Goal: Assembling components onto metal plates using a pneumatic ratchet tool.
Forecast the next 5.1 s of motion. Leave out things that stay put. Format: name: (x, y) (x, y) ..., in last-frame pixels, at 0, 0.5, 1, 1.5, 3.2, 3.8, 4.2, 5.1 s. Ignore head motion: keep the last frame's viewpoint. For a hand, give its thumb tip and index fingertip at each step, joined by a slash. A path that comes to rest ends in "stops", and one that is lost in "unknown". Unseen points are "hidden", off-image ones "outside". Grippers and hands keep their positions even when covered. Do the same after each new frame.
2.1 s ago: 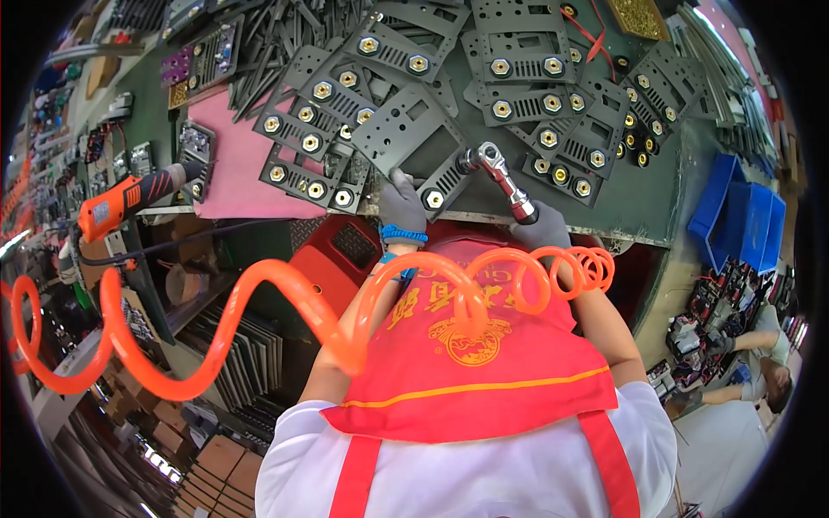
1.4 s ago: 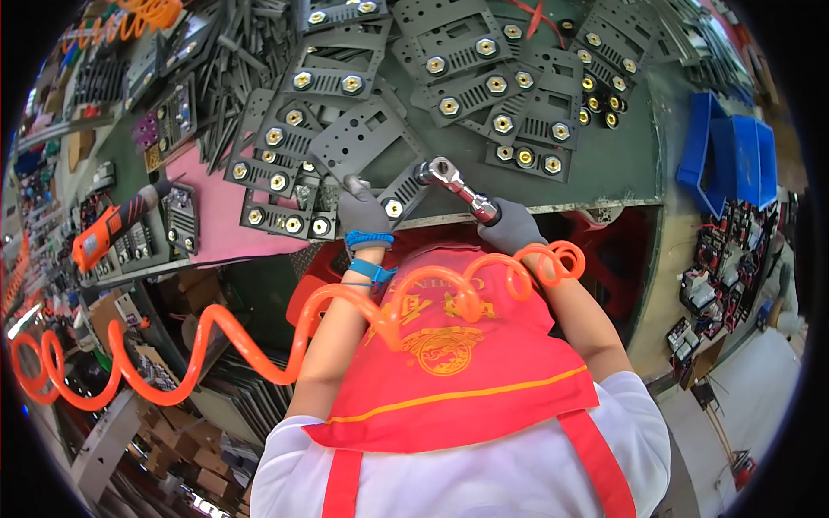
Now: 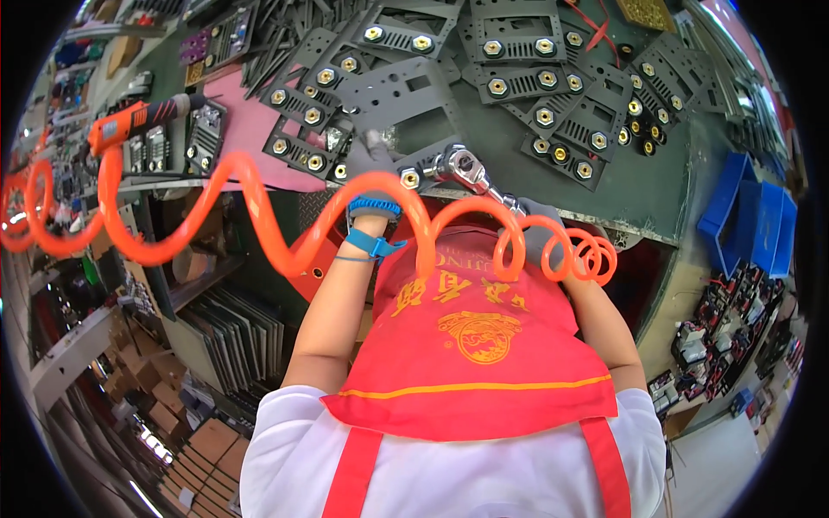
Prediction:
chrome and red pneumatic ratchet: (482, 183) (478, 167) (492, 113) (469, 82) (580, 112) (539, 106) (536, 94) (510, 87)
orange coiled air hose: (317, 233) (302, 182) (288, 214) (271, 242) (324, 334) (306, 275) (316, 206) (304, 235)
gray metal plate with two nuts: (404, 117) (427, 82) (436, 10) (429, 9) outside stops
gray metal plate with two nuts: (518, 28) (518, 28) (518, 28) (518, 28) (506, 45) (512, 31) (490, 2) outside
left hand: (372, 128)/(382, 145) (387, 90)/(403, 108) (394, 16)/(411, 37) (383, 6)/(405, 26) (476, 52)/(477, 64) (481, 42)/(482, 53) (464, 25)/(466, 34) (438, 18)/(441, 32)
right hand: (502, 232)/(510, 219) (503, 216)/(504, 199) (501, 157)/(518, 151) (491, 115)/(508, 106) (592, 150)/(599, 146) (557, 146)/(566, 137) (552, 140)/(561, 134) (527, 126)/(539, 115)

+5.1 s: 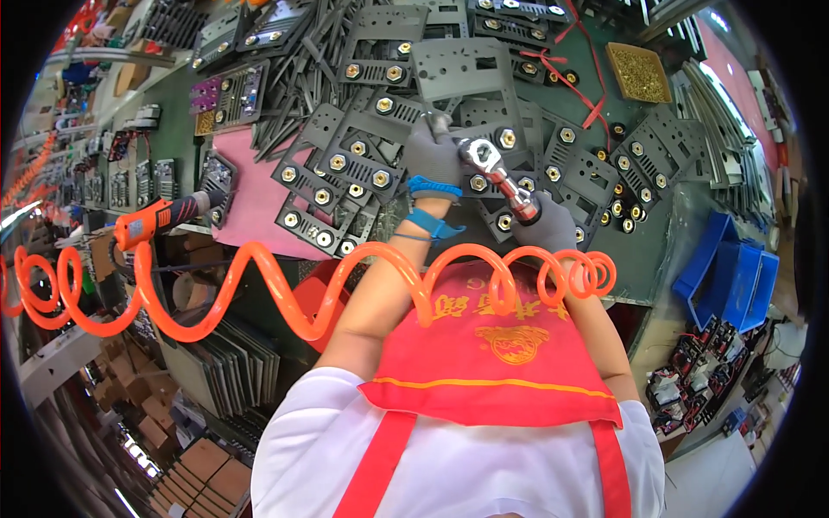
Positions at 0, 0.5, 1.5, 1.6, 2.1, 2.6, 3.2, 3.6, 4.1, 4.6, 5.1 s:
chrome and red pneumatic ratchet: (503, 180) (549, 210) (549, 211) (548, 212) (549, 214) (569, 232) (570, 220) (560, 219) (549, 211) (532, 212) (530, 216)
orange coiled air hose: (317, 311) (325, 386) (319, 420) (320, 415) (317, 409) (335, 453) (331, 415) (327, 378) (333, 377) (323, 349) (326, 357)
gray metal plate with two nuts: (466, 93) (379, 68) (391, 108) stops
gray metal plate with two nuts: (482, 153) (482, 153) (482, 153) (482, 153) (539, 142) (524, 160) (520, 147) (511, 153) (504, 147) stops
left hand: (442, 115)/(443, 125) (350, 86)/(351, 83) (469, 165)/(455, 157) (471, 156)/(457, 157) (474, 144)/(468, 147) (492, 137)/(477, 133) (477, 125)/(478, 134) stops
right hand: (514, 219)/(527, 206) (560, 250)/(571, 235) (561, 247)/(572, 239) (562, 252)/(572, 235) (569, 251)/(578, 239) (572, 270)/(581, 261) (560, 265)/(565, 256) (558, 262)/(564, 251) (553, 256)/(558, 245) (537, 255)/(542, 244) (538, 255)/(545, 245)

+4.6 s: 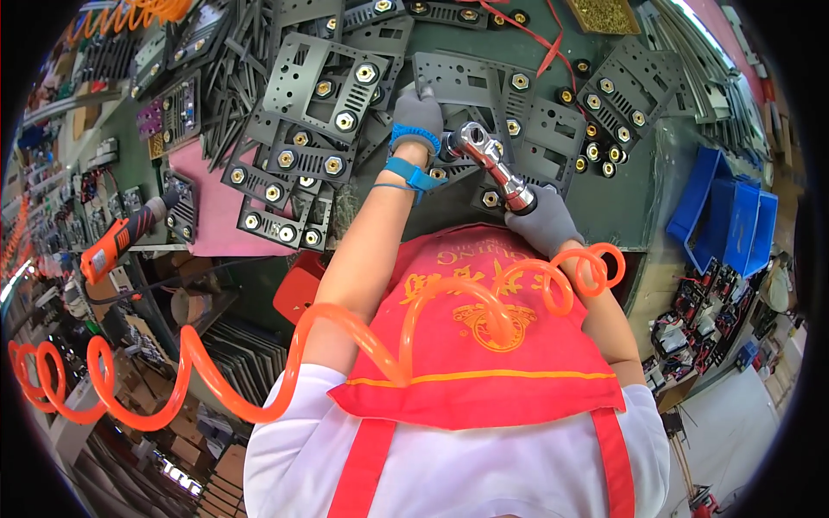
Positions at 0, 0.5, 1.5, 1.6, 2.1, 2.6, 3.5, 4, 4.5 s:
chrome and red pneumatic ratchet: (497, 168) (496, 173) (516, 173) (514, 174) (529, 159) (531, 163) (479, 191) (468, 204) (452, 229)
orange coiled air hose: (302, 347) (307, 353) (324, 385) (319, 374) (313, 389) (335, 410) (314, 281) (301, 285) (293, 233)
gray metal plate with two nuts: (460, 101) (456, 102) (307, 48) stops
gray metal plate with two nuts: hidden hidden (436, 126) (439, 124) (442, 128) (444, 125) (449, 144) (438, 157) (430, 179)
left hand: (428, 83)/(430, 94) (425, 88)/(426, 98) (416, 155)/(401, 168) (406, 139)/(395, 152) (413, 135)/(421, 140) (414, 137)/(422, 144) (415, 144)/(422, 155) (401, 160)/(410, 168) (412, 197)/(413, 196)
right hand: (509, 215)/(514, 201) (511, 215)/(518, 202) (532, 213)/(546, 200) (533, 211)/(546, 197) (547, 202)/(554, 190) (548, 206)/(555, 195) (510, 226)/(516, 209) (504, 228)/(512, 215) (499, 234)/(504, 224)

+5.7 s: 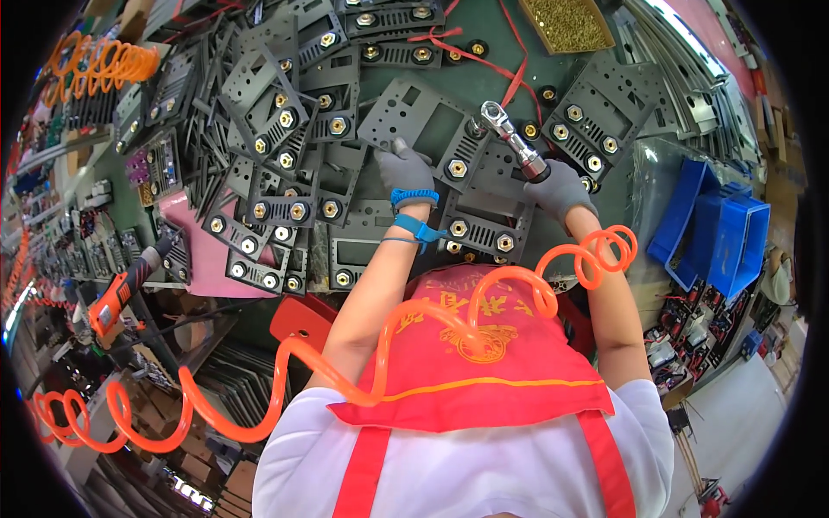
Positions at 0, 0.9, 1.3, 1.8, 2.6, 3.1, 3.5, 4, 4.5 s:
chrome and red pneumatic ratchet: (514, 140) (510, 143) (493, 175) (485, 176) (509, 217) (538, 255) (539, 256) (524, 257) (525, 250)
orange coiled air hose: (311, 363) (319, 380) (323, 393) (309, 384) (309, 411) (328, 445) (318, 444) (298, 430) (294, 423)
gray metal plate with two nuts: (424, 129) (414, 122) (420, 116) (412, 116) (410, 149) (369, 245) (380, 203) (388, 196) (388, 196)
gray metal plate with two nuts: (492, 201) (492, 201) (492, 201) (492, 201) (492, 201) (492, 201) (492, 201) (490, 189) (486, 184)
left hand: (399, 136)/(401, 147) (387, 126)/(386, 134) (391, 122)/(386, 130) (384, 124)/(382, 131) (371, 136)/(376, 136) (337, 224)/(324, 228) (347, 192)/(330, 193) (456, 180)/(439, 160) (448, 179)/(433, 174)
right hand: (529, 186)/(537, 179) (526, 187)/(535, 178) (509, 217)/(518, 204) (501, 214)/(511, 205) (519, 260)/(529, 239) (541, 294)/(551, 285) (537, 295)/(547, 283) (534, 292)/(544, 286) (535, 280)/(547, 274)

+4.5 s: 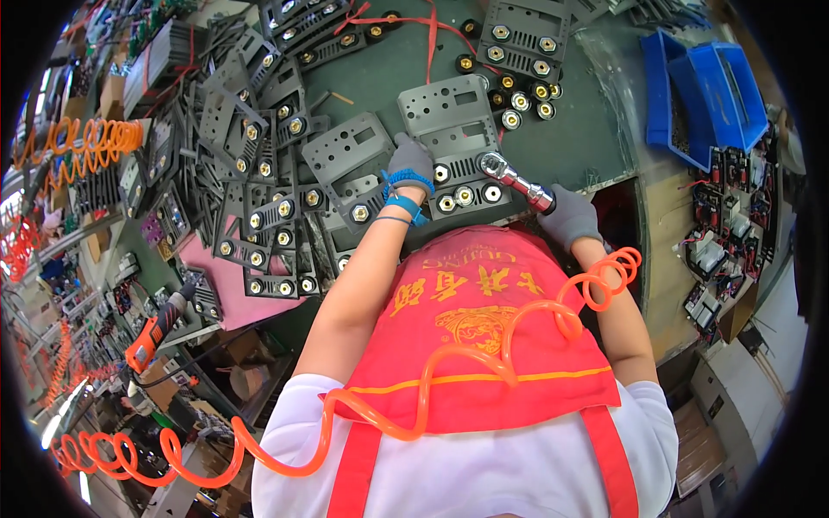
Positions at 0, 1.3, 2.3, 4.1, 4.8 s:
chrome and red pneumatic ratchet: (518, 183) (462, 175) (458, 168) (495, 162) (467, 179)
orange coiled air hose: (329, 421) (337, 339) (344, 361) (329, 393) (316, 363)
gray metal plate with two nuts: (449, 129) (424, 139) (399, 132) (378, 128) (386, 119)
gray metal plate with two nuts: (466, 192) (466, 192) (466, 192) (406, 162) (414, 153)
left hand: (420, 143)/(406, 144) (395, 152)/(393, 164) (385, 155)/(386, 169) (367, 153)/(369, 166) (367, 141)/(370, 154)
right hand: (540, 209)/(551, 200) (501, 191)/(501, 177) (502, 196)/(505, 180) (516, 194)/(522, 180) (496, 206)/(501, 193)

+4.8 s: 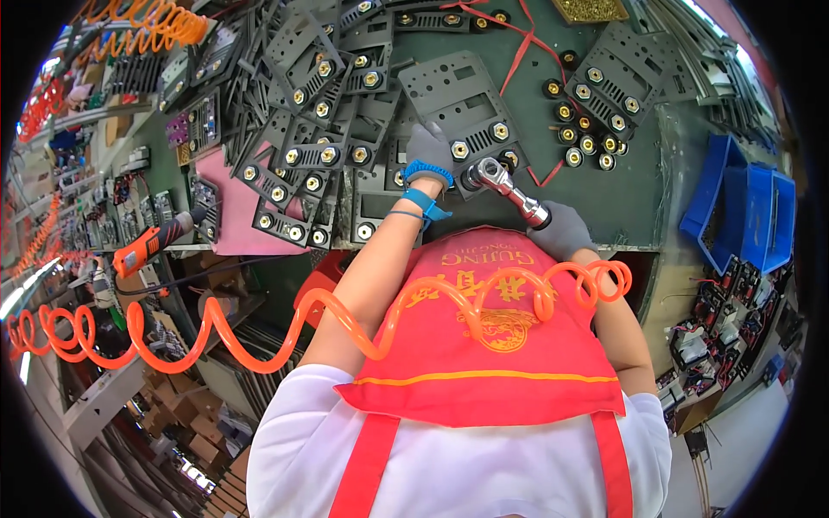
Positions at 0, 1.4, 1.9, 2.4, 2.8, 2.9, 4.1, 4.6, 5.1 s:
chrome and red pneumatic ratchet: (513, 193) (517, 174) (517, 177) (534, 183) (520, 188) (522, 186) (556, 230) (546, 233) (559, 226)
orange coiled air hose: (304, 317) (336, 307) (345, 337) (423, 398) (395, 349) (377, 322) (335, 279) (371, 242) (354, 307)
gray metal plate with two nuts: (459, 107) (451, 94) (458, 96) (479, 91) (489, 97) (477, 97) (435, 114) (435, 114) hidden
gray metal plate with two nuts: (477, 150) (482, 136) (479, 134) (487, 140) (498, 148) (493, 142) (433, 169) hidden hidden
stacked pair of gray metal plates: (619, 78) (619, 78) (619, 78) (619, 78) (619, 78) (619, 78) (619, 78) (614, 82) (511, 110)
left hand: (432, 120)/(428, 134) (431, 116)/(428, 130) (435, 114)/(432, 127) (452, 108)/(450, 124) (456, 110)/(450, 123) (453, 109)/(447, 120) (499, 59)/(491, 53) (588, 59)/(562, 52) (464, 100)/(453, 101)
right hand: (530, 229)/(538, 218) (537, 209)/(539, 196) (541, 204)/(548, 194) (548, 208)/(555, 191) (551, 203)/(556, 188) (553, 204)/(557, 188) (578, 255)/(584, 249) (571, 254)/(572, 251) (578, 256)/(582, 247)

